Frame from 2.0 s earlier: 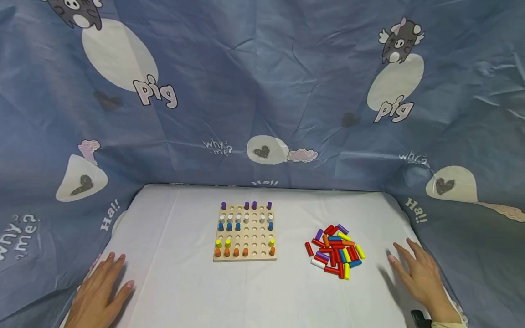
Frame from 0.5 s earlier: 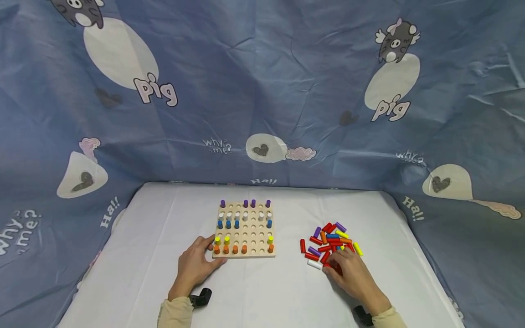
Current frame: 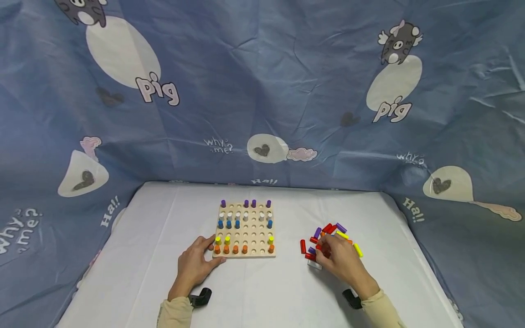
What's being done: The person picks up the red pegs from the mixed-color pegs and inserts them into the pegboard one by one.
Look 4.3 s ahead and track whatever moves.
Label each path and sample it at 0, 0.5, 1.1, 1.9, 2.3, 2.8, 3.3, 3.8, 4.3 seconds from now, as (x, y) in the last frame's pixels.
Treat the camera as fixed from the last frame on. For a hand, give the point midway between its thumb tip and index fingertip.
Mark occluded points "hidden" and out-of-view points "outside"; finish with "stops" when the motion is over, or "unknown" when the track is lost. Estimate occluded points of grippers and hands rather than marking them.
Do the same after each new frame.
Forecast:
red wooden peg: (320, 246) (271, 229) (231, 224) (221, 229) stops
right hand: (313, 250) (267, 228) (225, 222) (214, 226) stops

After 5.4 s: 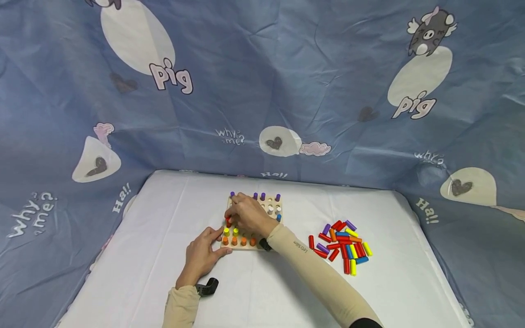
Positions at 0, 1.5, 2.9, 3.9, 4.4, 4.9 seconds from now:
right hand: (223, 217) (221, 223) (267, 218) (308, 239) (306, 239) (304, 238)

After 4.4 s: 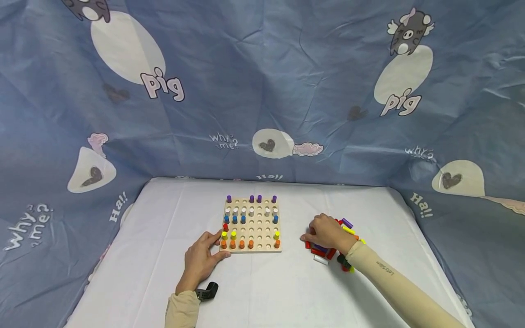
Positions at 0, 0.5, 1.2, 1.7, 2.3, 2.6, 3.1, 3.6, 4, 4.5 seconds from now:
red wooden peg: (308, 243) (307, 243) (307, 235) (301, 222) (276, 207) (259, 210) (242, 218) (236, 225) stops
right hand: (303, 238) (301, 238) (300, 229) (294, 220) (272, 204) (254, 208) (237, 214) (229, 221) stops

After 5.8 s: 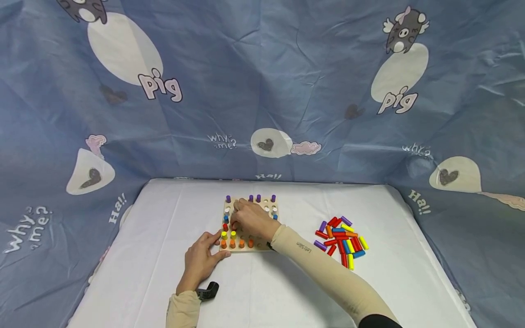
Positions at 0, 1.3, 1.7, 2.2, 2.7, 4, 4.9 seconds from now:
red wooden peg: (322, 234) (322, 234) (322, 234) (322, 234) (322, 234) (315, 227) (311, 219)
right hand: (226, 225) (233, 216) (260, 201) (288, 200) (308, 223) (309, 234) (304, 225)

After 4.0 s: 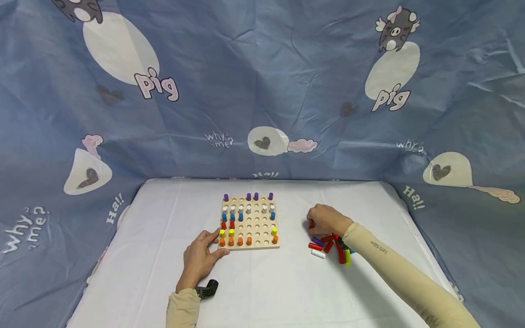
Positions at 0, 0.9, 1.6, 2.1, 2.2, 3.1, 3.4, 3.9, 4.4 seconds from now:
red wooden peg: (312, 224) (308, 216) (298, 209) (279, 206) (274, 207) (244, 223) (242, 224) stops
right hand: (306, 231) (302, 222) (293, 208) (274, 205) (268, 205) (239, 220) (237, 221) (235, 223) (233, 225)

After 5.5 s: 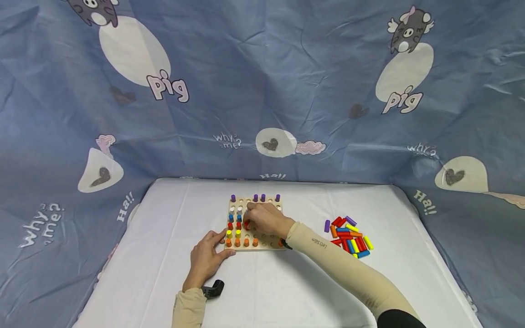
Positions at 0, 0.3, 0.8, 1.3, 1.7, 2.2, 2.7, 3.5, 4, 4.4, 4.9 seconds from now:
red wooden peg: (322, 250) (322, 250) (322, 250) (322, 250) (322, 250) (321, 251) (318, 251) (313, 243) (312, 244) (296, 229) (273, 220)
right hand: (241, 225) (240, 225) (255, 216) (287, 209) (306, 225) (311, 250) (306, 252) (308, 250) (302, 240) (290, 228) (268, 217)

